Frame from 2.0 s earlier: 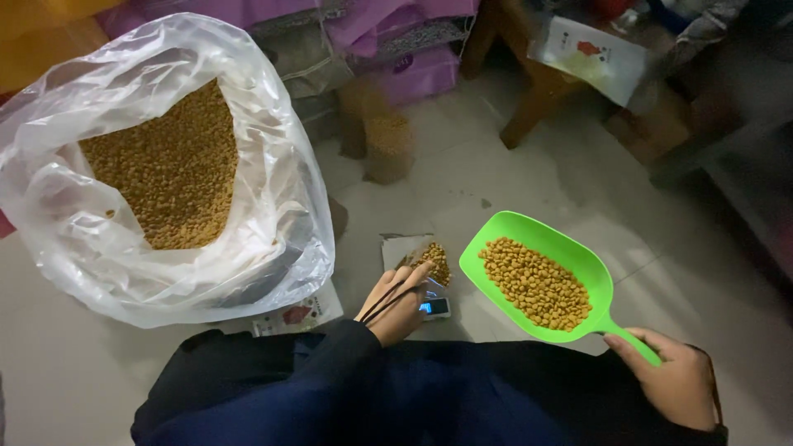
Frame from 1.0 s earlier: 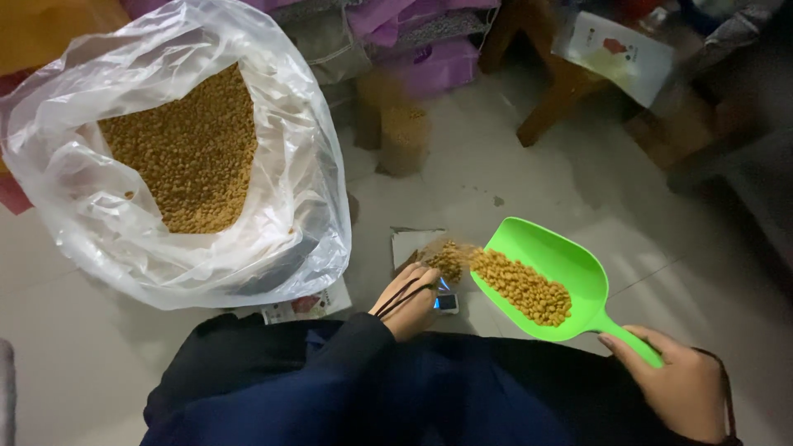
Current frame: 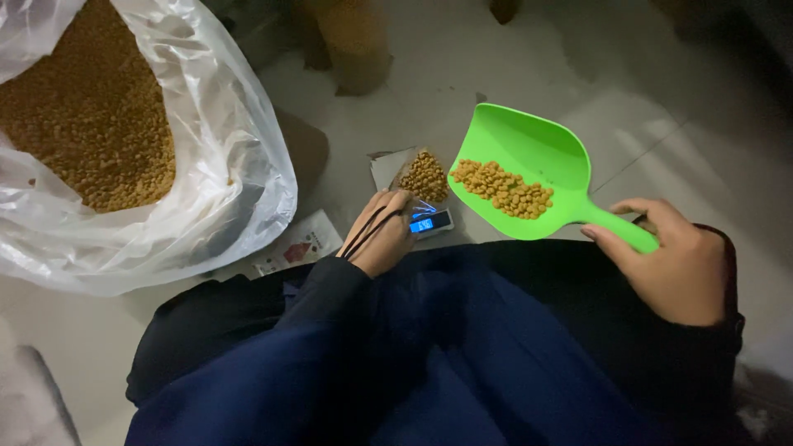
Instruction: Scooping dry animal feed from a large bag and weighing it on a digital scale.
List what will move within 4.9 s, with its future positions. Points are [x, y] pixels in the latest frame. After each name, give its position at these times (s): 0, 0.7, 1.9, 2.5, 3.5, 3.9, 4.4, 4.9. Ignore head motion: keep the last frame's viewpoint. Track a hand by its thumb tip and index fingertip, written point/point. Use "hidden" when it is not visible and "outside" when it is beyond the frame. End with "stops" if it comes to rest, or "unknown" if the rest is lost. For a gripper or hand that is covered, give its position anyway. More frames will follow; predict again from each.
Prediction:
green plastic scoop: [528, 173] [523, 177] [532, 158] [504, 22] [457, 12] outside [461, 44] [453, 57]
left hand: [413, 232]/[412, 208] [412, 234]/[408, 214] [405, 234]/[408, 207] [401, 192]/[382, 190] [371, 143]/[363, 156] [381, 169]/[371, 182] [384, 184]/[374, 189] [398, 174]/[376, 190]
right hand: [588, 230]/[620, 213] [580, 229]/[607, 212] [606, 225]/[632, 214] [490, 135]/[517, 132] [493, 132]/[508, 138] [493, 127]/[509, 126] [480, 142]/[493, 144] [471, 142]/[488, 146]

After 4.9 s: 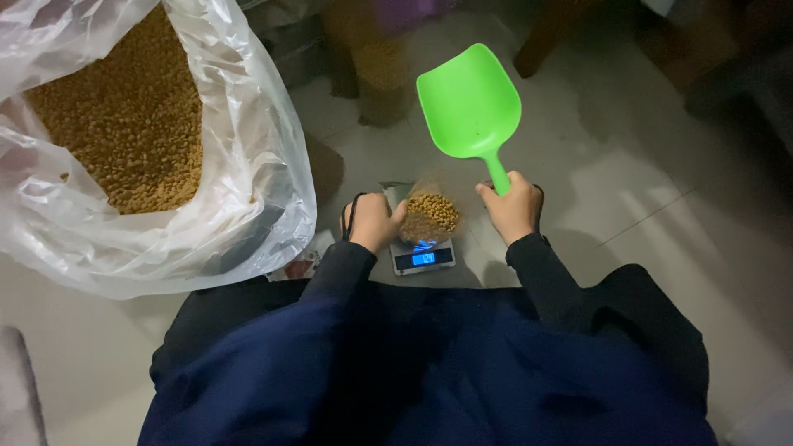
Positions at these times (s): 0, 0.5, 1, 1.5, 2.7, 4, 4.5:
green plastic scoop: [471, 108] [488, 104] [445, 68] [162, 163] [183, 150] [543, 233] [523, 238]
small clear plastic bag of feed: [430, 214] [428, 217] [415, 228] [415, 228] [415, 228] [432, 221] [429, 214]
left hand: [407, 207]/[384, 220] [409, 209]/[389, 210] [268, 165]/[259, 149] [47, 210]/outside [11, 202]/[9, 189] [418, 248]/[423, 228] [418, 254]/[415, 239]
right hand: [480, 187]/[495, 192] [483, 180]/[506, 193] [484, 176]/[514, 199] [227, 189]/[238, 170] [266, 212]/[281, 197] [607, 302]/[623, 292] [587, 293]/[606, 283]

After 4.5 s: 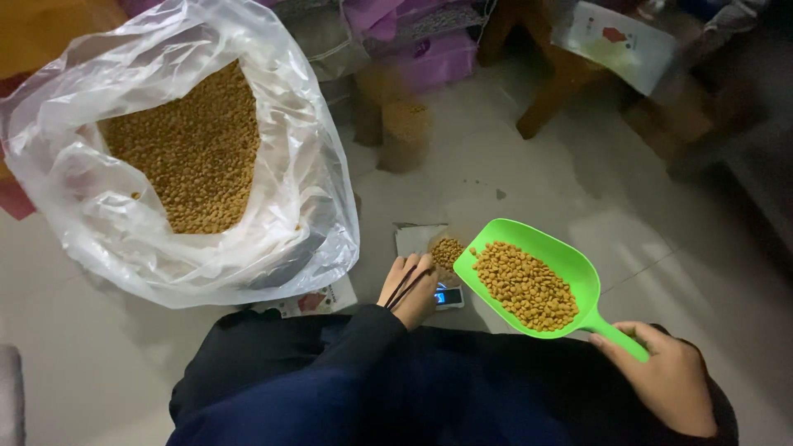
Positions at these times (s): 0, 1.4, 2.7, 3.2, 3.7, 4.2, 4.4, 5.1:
green plastic scoop: [534, 281] [548, 275] [246, 206] [240, 194] [231, 166] [245, 173] [340, 196] [561, 281]
small clear plastic bag of feed: [445, 255] [446, 257] hidden [418, 279] [418, 279] [418, 279] [418, 279] [451, 260]
left hand: [432, 293]/[430, 279] [432, 286]/[440, 265] [45, 264]/[36, 239] [57, 252]/[67, 220] [72, 245]/[80, 217] [87, 241]/[66, 220] [130, 245]/[72, 224] [438, 305]/[440, 294]
right hand: [596, 336]/[613, 328] [610, 327]/[631, 318] [282, 222]/[295, 201] [262, 218]/[287, 212] [294, 226]/[309, 220] [328, 250]/[343, 246] [426, 272]/[430, 263] [627, 348]/[644, 335]

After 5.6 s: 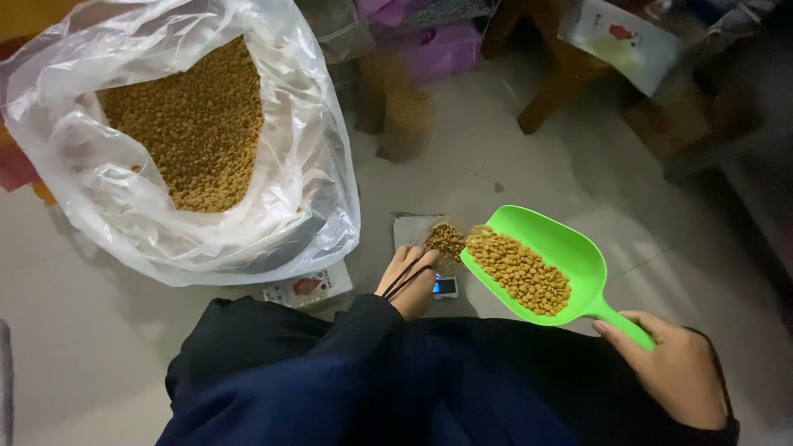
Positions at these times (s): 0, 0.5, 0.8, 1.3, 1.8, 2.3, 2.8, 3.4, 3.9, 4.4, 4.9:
green plastic scoop: [541, 269] [545, 266] [547, 264] [551, 264] [567, 241] [305, 144] [242, 174] [231, 164] [254, 129] [393, 165] [549, 261]
small clear plastic bag of feed: [444, 244] [442, 245] [444, 245] [444, 245] [449, 248] [421, 259] [421, 259] [421, 259] [421, 259] [421, 259] [449, 245]
left hand: [428, 286]/[429, 278] [429, 286]/[426, 280] [430, 290]/[425, 282] [434, 285]/[429, 280] [433, 293]/[430, 274] [92, 197]/[130, 152] outside/[57, 170] [4, 219]/[58, 165] [23, 218]/[70, 162] [178, 192]/[202, 146] [432, 279]/[441, 257]
right hand: [597, 324]/[615, 316] [603, 321]/[622, 312] [605, 322]/[626, 308] [609, 323]/[630, 308] [635, 316]/[654, 298] [388, 212]/[397, 176] [265, 184]/[269, 159] [268, 197]/[291, 194] [325, 210]/[336, 208] [461, 256]/[463, 245] [615, 326]/[626, 316]

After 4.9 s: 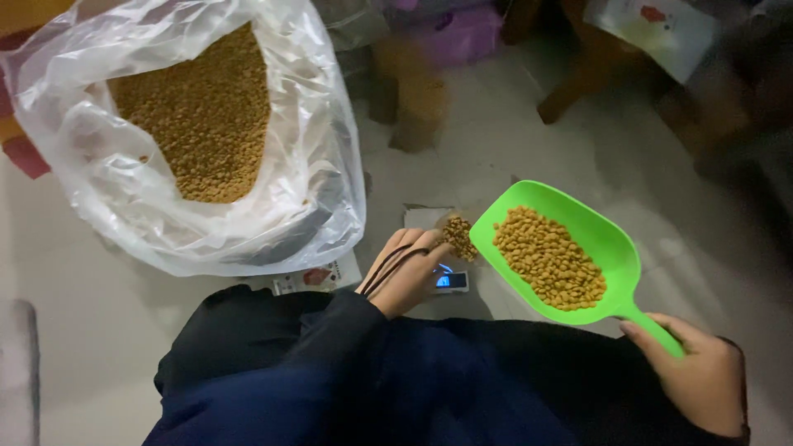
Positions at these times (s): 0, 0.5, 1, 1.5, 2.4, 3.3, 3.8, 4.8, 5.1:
green plastic scoop: [561, 256] [555, 272] [556, 270] [564, 271] [572, 267] [281, 134] [247, 159] [268, 109] [241, 100]
left hand: [438, 272]/[448, 249] [434, 279]/[442, 265] [434, 283]/[438, 270] [435, 285]/[436, 273] [439, 283]/[437, 272] [126, 153]/[102, 126] [59, 160]/[38, 136] [58, 166]/[41, 139] [77, 161]/[52, 134]
right hand: [629, 327]/[641, 316] [621, 336]/[636, 324] [620, 337]/[633, 322] [628, 342]/[651, 326] [632, 337]/[656, 320] [363, 189]/[366, 149] [280, 180]/[306, 174] [331, 184]/[346, 180] [322, 189]/[341, 179]

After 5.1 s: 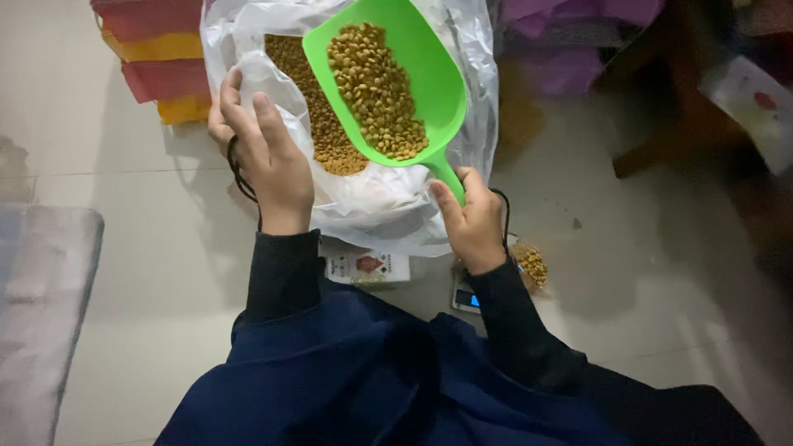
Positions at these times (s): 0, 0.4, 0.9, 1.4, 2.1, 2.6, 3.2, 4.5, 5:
green plastic scoop: [389, 84] [542, 176] [630, 309] [617, 315] [630, 314] [633, 316] [639, 317] [637, 322] [667, 304]
left hand: [259, 102]/[234, 73] [411, 137]/[373, 90] [512, 286]/[533, 252] [494, 303]/[510, 272] [492, 302]/[511, 271] [494, 305]/[512, 271] [493, 305]/[513, 270] [495, 304]/[514, 271] [519, 309]/[543, 266]
right hand: [435, 183]/[449, 178] [586, 283]/[584, 282] [705, 395]/[717, 392] [674, 388]/[692, 384] [686, 391]/[705, 386] [685, 396]/[707, 393] [692, 395]/[716, 392] [687, 402]/[708, 399] [726, 409]/[752, 408]

